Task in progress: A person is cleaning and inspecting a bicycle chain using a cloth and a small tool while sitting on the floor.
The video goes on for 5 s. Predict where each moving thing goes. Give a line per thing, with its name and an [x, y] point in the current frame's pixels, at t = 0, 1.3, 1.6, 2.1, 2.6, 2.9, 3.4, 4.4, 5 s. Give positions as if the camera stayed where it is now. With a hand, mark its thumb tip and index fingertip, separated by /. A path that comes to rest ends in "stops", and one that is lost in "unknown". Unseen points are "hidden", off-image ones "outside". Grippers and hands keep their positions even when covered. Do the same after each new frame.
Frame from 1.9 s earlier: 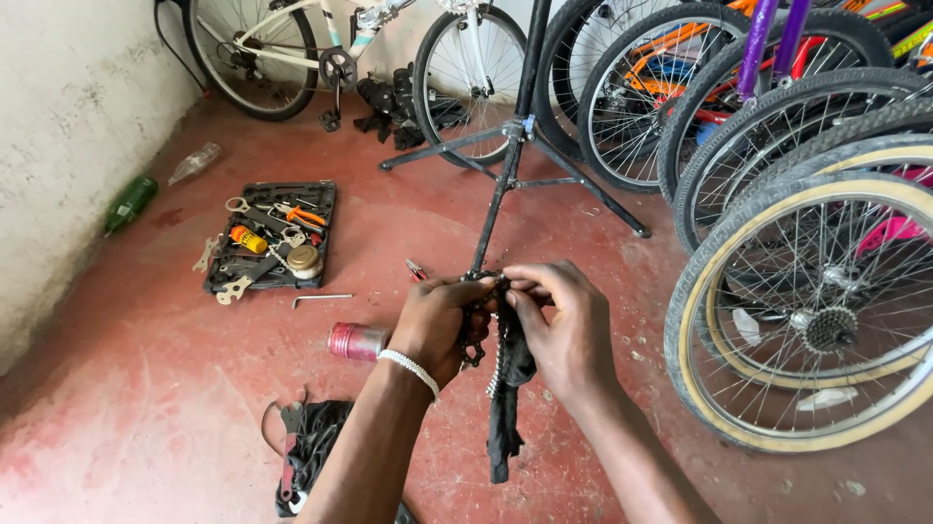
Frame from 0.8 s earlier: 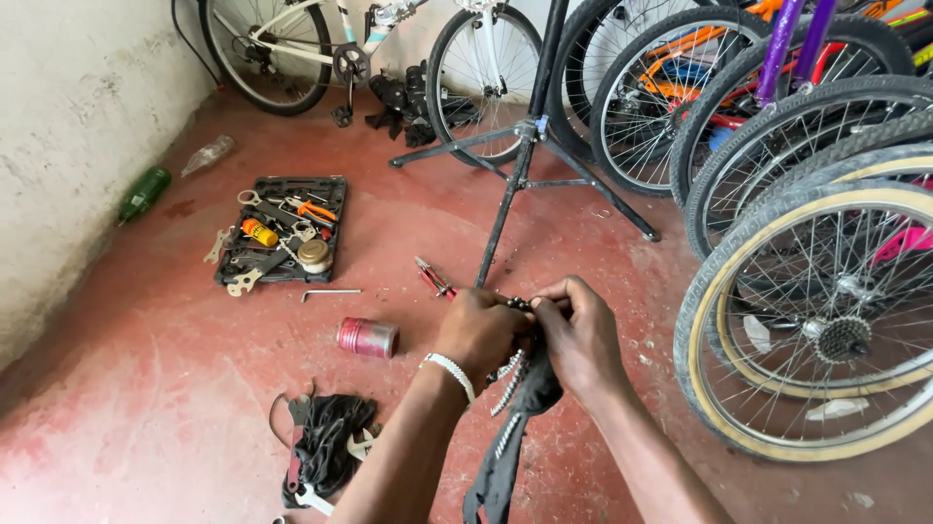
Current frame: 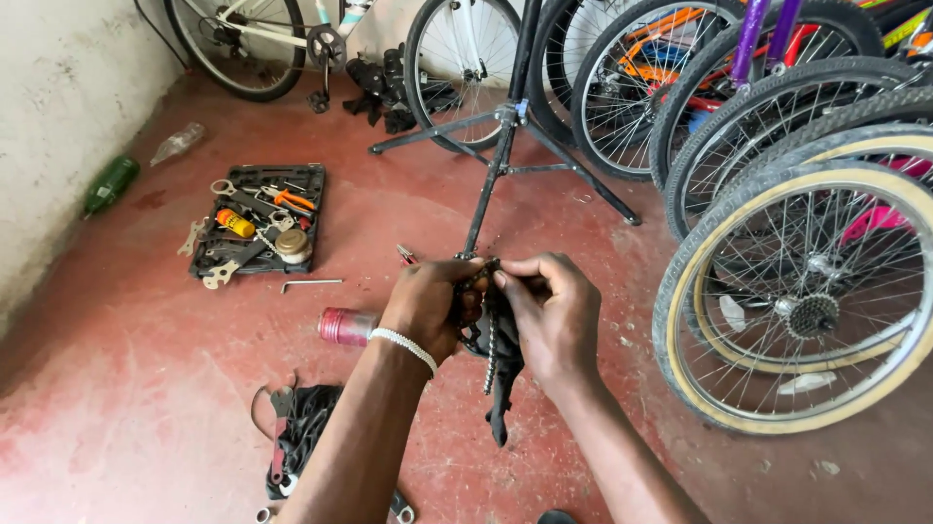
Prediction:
metal bicycle chain: [485, 307] [490, 317] [501, 320] [502, 322] [490, 315] [490, 312] [479, 343] [489, 312] [501, 316]
black cleaning cloth: [503, 361] [496, 398] [503, 398] [497, 378] [513, 375] [549, 393] [515, 406] [523, 389] [520, 382]
left hand: [475, 260]/[473, 270] [497, 282]/[488, 285] [509, 303]/[508, 301] [512, 316]/[515, 308] [495, 299]/[493, 309] [503, 339]/[488, 331] [467, 340]/[469, 316] [487, 270]/[453, 258] [484, 354]/[499, 333]
right hand: [498, 272]/[503, 265] [511, 272]/[520, 281] [526, 297]/[529, 304] [519, 302]/[518, 319] [576, 279]/[574, 289] [505, 298]/[505, 288] [465, 349]/[463, 328] [491, 280]/[493, 312] [529, 263]/[518, 280]

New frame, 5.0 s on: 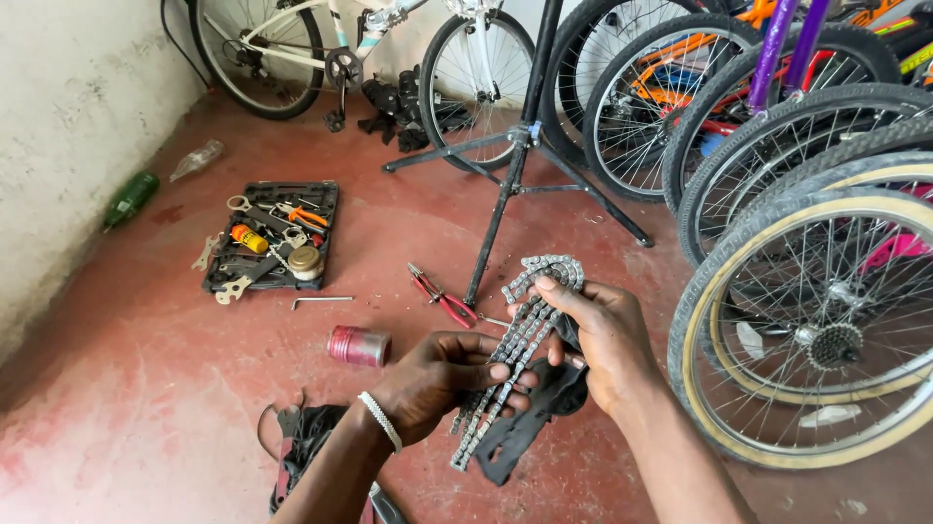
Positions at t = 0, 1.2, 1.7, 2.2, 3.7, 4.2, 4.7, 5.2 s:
metal bicycle chain: [518, 338] [492, 378] [492, 381] [472, 361] [480, 330] [471, 321] [447, 321] [447, 314]
black cleaning cloth: [536, 406] [551, 444] [554, 449] [551, 440] [516, 408] [522, 352] [494, 418] [468, 391]
small red-handled screwdriver: [561, 291] [561, 291] [561, 291] [561, 291] hidden [529, 311] [493, 330] [469, 298]
left hand: [500, 377]/[515, 355] [495, 378]/[501, 373] [486, 375]/[492, 369] [461, 360]/[463, 351] [469, 314]/[472, 309] [457, 322]/[456, 312] [431, 311]/[442, 302] [438, 305]/[430, 279]
right hand: [547, 286]/[535, 302] [549, 358]/[542, 367] [528, 363]/[520, 371] [520, 351]/[514, 354] [521, 303]/[513, 303] [549, 260]/[534, 271] [519, 297]/[497, 304] [466, 307]/[464, 296]

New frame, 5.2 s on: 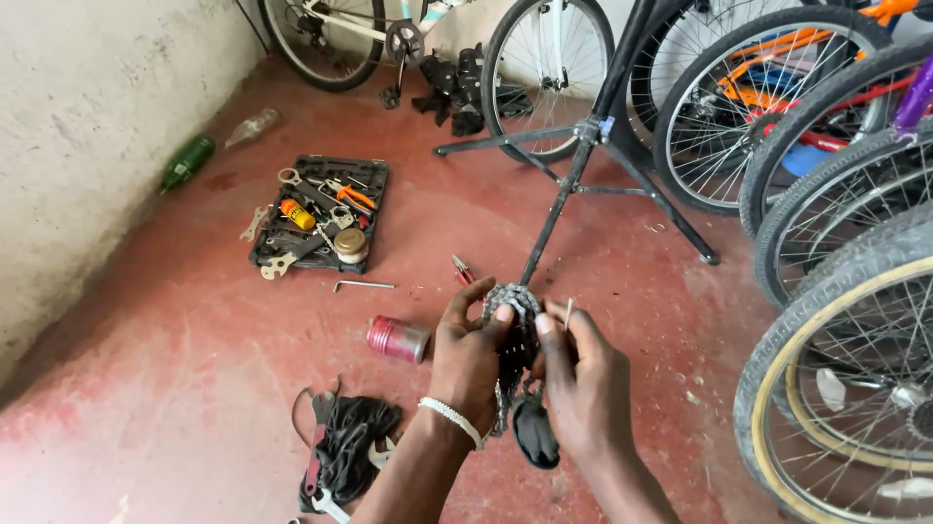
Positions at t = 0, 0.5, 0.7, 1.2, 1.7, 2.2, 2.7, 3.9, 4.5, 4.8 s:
metal bicycle chain: [512, 327] [497, 315] [505, 330] [509, 332] [504, 324] [503, 317] [511, 317] [513, 316] [519, 316] [522, 318]
black cleaning cloth: [535, 429] [511, 451] [520, 458] [542, 424] [529, 437] [516, 439] [503, 471] stops
small red-handled screwdriver: [564, 323] [550, 339] [599, 317] [590, 311] [545, 295] [565, 308] stops
left hand: [503, 316]/[493, 282] [507, 321]/[507, 301] [508, 322]/[506, 297] [513, 324]/[509, 298] [506, 313]/[497, 298] [506, 309]/[498, 296] [516, 312]/[506, 298] [521, 315]/[509, 298] [523, 316]/[517, 295] [525, 319]/[522, 293]
right hand: [544, 326]/[538, 311] [547, 318]/[519, 311] [598, 299]/[564, 284] [594, 299]/[572, 270] [552, 314]/[530, 309] [569, 312]/[567, 300] [575, 310]/[566, 306] [587, 308]/[578, 308] [585, 304]/[569, 304] [582, 306]/[568, 303]

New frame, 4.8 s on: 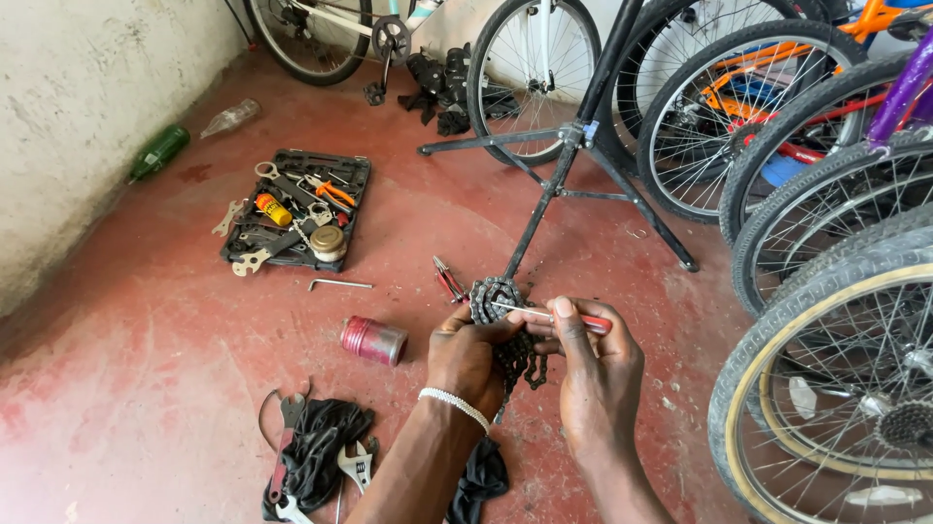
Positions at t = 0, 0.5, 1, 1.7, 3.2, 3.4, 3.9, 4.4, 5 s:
metal bicycle chain: [504, 322] [513, 323] [515, 324] [517, 328] stops
small red-handled screwdriver: [553, 314] [556, 314] [565, 317] [579, 310] [575, 312] [573, 317] [576, 314] [599, 315] [600, 323]
left hand: [508, 322]/[505, 296] [517, 326]/[519, 292] [521, 324]/[521, 293] [524, 327]/[519, 298] [525, 328]/[521, 302] stops
right hand: [565, 310]/[551, 308] [567, 312]/[559, 308] [578, 309]/[569, 309] [597, 302]/[588, 304] [596, 307]/[582, 308] [586, 308]/[577, 312] [596, 306]/[584, 310] [634, 304]/[613, 311] [629, 310]/[616, 316]

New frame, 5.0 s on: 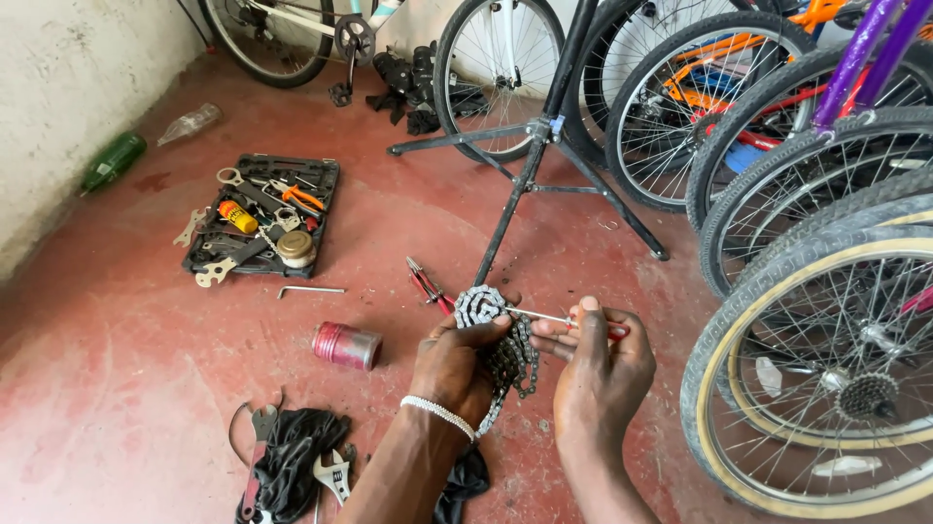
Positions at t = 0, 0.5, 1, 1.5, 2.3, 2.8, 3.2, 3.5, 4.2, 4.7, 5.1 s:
small red-handled screwdriver: [566, 320] [565, 321] [571, 315] [581, 311] [578, 300] [577, 302] stops
right hand: [592, 306]/[580, 313] [592, 306]/[582, 311] [564, 306]/[593, 305] [573, 307]/[579, 292] [564, 289]/[551, 298] [557, 294]/[547, 304] stops

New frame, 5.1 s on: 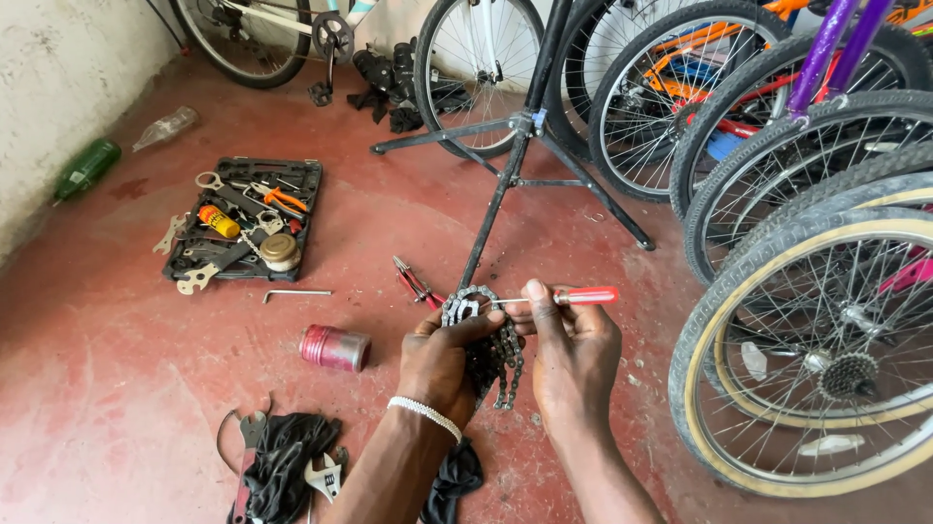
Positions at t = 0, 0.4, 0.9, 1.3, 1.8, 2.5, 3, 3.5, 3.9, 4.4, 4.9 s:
metal bicycle chain: [484, 332] [486, 334] [484, 334] [473, 324] [470, 311] [479, 313] [485, 307] [478, 307] [466, 303] [438, 306] [454, 322]
small red-handled screwdriver: [553, 298] [576, 296] [549, 315] [541, 328] [533, 335] [556, 320] [561, 321] [565, 322] [564, 324] stops
left hand: [487, 319]/[482, 303] [504, 316]/[475, 302] [507, 321]/[477, 303] [460, 294]/[471, 283] [450, 293]/[465, 271] [434, 276]/[471, 261] [429, 282]/[482, 273] [429, 283]/[460, 261] [377, 271]/[444, 251] [351, 273]/[407, 248] [382, 280]/[428, 272]
right hand: [536, 291]/[526, 295] [557, 285]/[546, 286] [515, 297]/[518, 290] [507, 310]/[502, 350] [491, 328]/[491, 339] [501, 304]/[506, 312] [542, 303]/[530, 303] [544, 292]/[527, 306] [503, 367]/[493, 385] [506, 350]/[494, 352] [522, 327]/[530, 298]

